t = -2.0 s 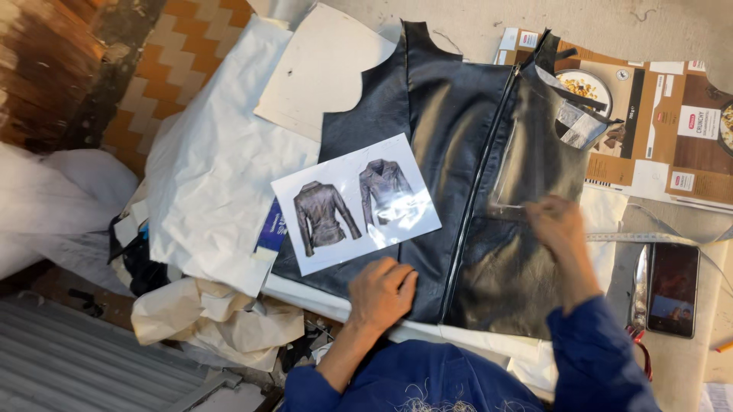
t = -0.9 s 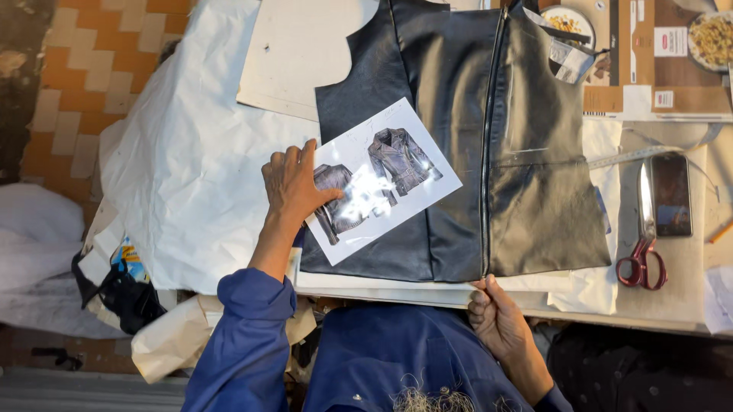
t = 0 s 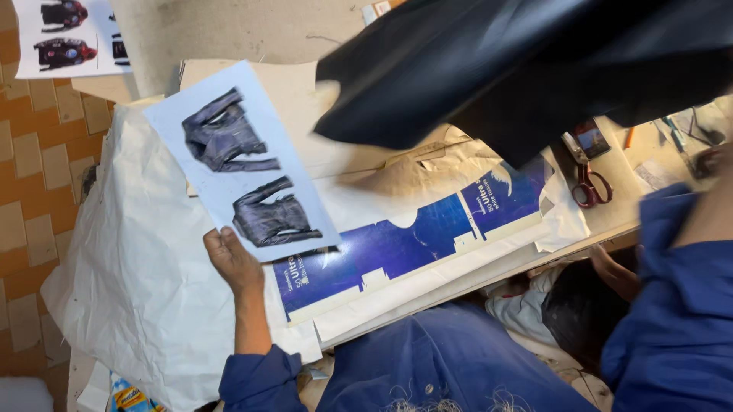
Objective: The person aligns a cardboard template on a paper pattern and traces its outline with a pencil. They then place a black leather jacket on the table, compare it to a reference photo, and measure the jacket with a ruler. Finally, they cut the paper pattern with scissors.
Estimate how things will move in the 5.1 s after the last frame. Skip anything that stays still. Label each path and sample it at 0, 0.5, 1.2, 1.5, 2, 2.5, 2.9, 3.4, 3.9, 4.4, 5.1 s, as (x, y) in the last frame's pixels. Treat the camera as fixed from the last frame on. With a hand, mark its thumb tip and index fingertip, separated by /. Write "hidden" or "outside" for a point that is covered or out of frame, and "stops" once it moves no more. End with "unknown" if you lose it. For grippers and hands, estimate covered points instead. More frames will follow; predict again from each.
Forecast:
printed photo of a dark jacket, front and back: (243, 164) (271, 172) (190, 141) (211, 152) (272, 156) (398, 148) (546, 171) hidden hidden hidden hidden
black leather jacket body: (538, 63) (667, 130) (692, 169) hidden hidden hidden hidden hidden hidden hidden hidden
white measuring tape: (487, 135) (487, 135) (487, 135) (487, 135) (487, 135) (487, 135) (487, 135) (487, 135) (487, 135) (479, 114) (494, 109)
left hand: (226, 230)/(230, 229) (242, 226)/(240, 229) (185, 220)/(182, 216) (197, 226)/(188, 222) (283, 173)/(276, 167) (356, 197)/(348, 187) (485, 200)/(482, 193) (331, 195)/(326, 186) (329, 203)/(326, 194) (375, 238)/(370, 225) (385, 250)/(373, 228)
right hand: (613, 167)/(619, 135) (675, 189)/(691, 166) (681, 201)/outside (542, 218)/(571, 183) (544, 285)/(584, 271) (485, 307)/(483, 301) (453, 305)/(455, 306) (477, 300)/(479, 303) (453, 173)/(445, 147) (422, 118)/(412, 99) (577, 201)/(584, 181)

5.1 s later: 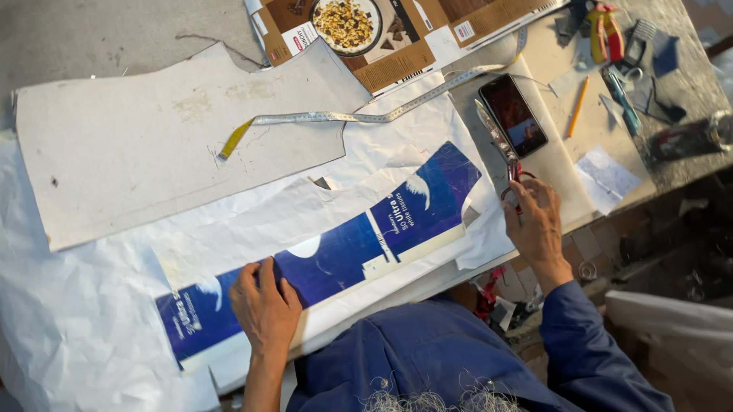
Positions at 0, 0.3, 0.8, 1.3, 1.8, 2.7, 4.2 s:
blue tissue-box cardboard template: (332, 257) (332, 257) (343, 249) (387, 200) (468, 50) stops
white paper pattern piece: (292, 217) (292, 217) (292, 217) (292, 217) (349, 237) (249, 224) (241, 193)
red-handled scissors: (511, 164) (508, 143) (502, 137) stops
left hand: (287, 282)/(269, 260) (296, 280)/(270, 261) (292, 279)/(264, 259) (268, 287)/(247, 286) (292, 230)/(261, 185) (184, 235)/(181, 233) (268, 309)/(234, 311)
right hand: (507, 206)/(513, 183) (508, 181)/(518, 156) (468, 177)/(470, 152) (514, 154)/(517, 141) (567, 127)/(597, 100) (467, 239)/(470, 222) (551, 112)/(561, 96)

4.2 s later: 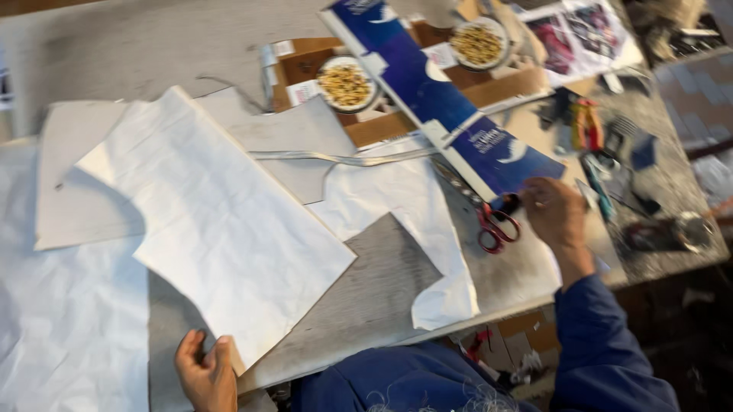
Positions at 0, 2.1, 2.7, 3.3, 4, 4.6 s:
blue tissue-box cardboard template: (435, 103) (422, 91) (269, 155) (304, 213) (301, 211) (289, 203)
white paper pattern piece: (223, 223) (188, 266) stops
left hand: (225, 339)/(193, 336) (375, 144)/(347, 99) (132, 133)/(137, 129) (192, 203)/(140, 164) (198, 203)/(144, 164) (171, 202)/(127, 165)

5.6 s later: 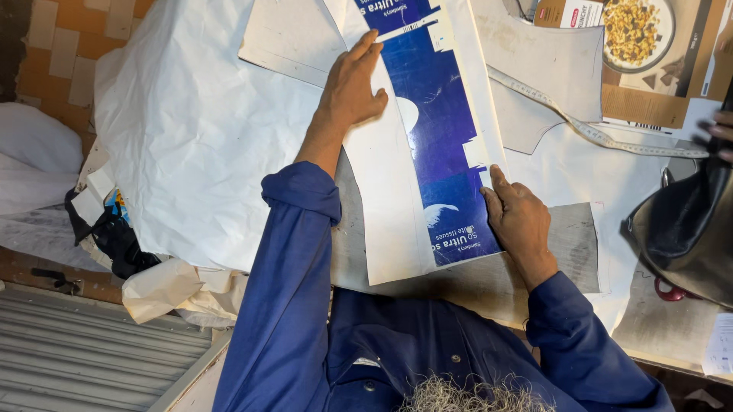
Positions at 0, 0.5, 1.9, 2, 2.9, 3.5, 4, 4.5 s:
blue tissue-box cardboard template: (435, 114) (440, 125) (421, 93) (428, 90) (432, 104) (434, 86) stops
left hand: (384, 89)/(380, 36) (380, 93)/(387, 39) (403, 108)/(379, 40) (404, 127)/(375, 41) (425, 163)/(409, 89) (419, 161)/(403, 86) (423, 165)/(403, 87) (425, 166)/(403, 87)
right hand: (483, 191)/(492, 167) (483, 199)/(494, 174) (477, 202)/(489, 173) (475, 202)/(488, 174) (569, 329)/(556, 303) (626, 306)/(609, 280) (618, 280)/(603, 258) (616, 279)/(600, 258)

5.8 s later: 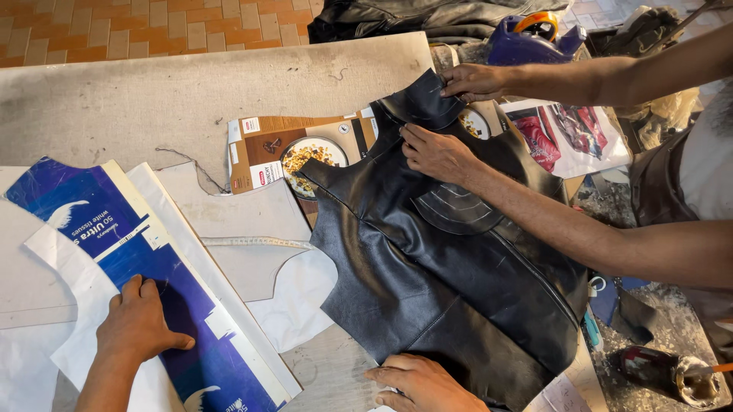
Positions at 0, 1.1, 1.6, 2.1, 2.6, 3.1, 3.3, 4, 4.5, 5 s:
left hand: (194, 347)/(149, 284) (192, 347)/(148, 283) (192, 345)/(152, 281) (298, 204)/(291, 184) (400, 136)/(387, 116) (400, 137)/(386, 115) (399, 138)/(385, 116) (398, 138)/(386, 113) (406, 146)/(402, 124) (405, 147)/(397, 121)
right hand: (405, 170)/(396, 161) (399, 157)/(393, 130) (405, 151)/(395, 129) (465, 210)/(462, 200) (463, 126)/(466, 123) (451, 125)/(457, 127) (450, 126)/(458, 127) (452, 126)/(455, 124) (469, 130)/(447, 131) (462, 140)/(446, 138)

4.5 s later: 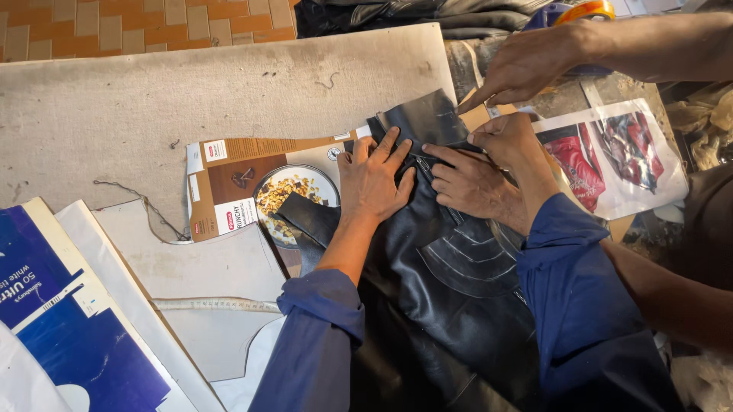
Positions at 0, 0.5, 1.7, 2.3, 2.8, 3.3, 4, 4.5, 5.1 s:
blue tissue-box cardboard template: (80, 349) (80, 349) (80, 349) (80, 349) (80, 349) (113, 364) (139, 351) stops
white paper pattern piece: (23, 378) (23, 378) (23, 378) (23, 378) outside (85, 408) outside stops
left hand: (412, 172)/(406, 143) (410, 172)/(401, 139) outside outside outside outside outside outside outside
right hand: (491, 151)/(463, 148) (482, 164)/(462, 159) outside outside outside outside outside outside outside

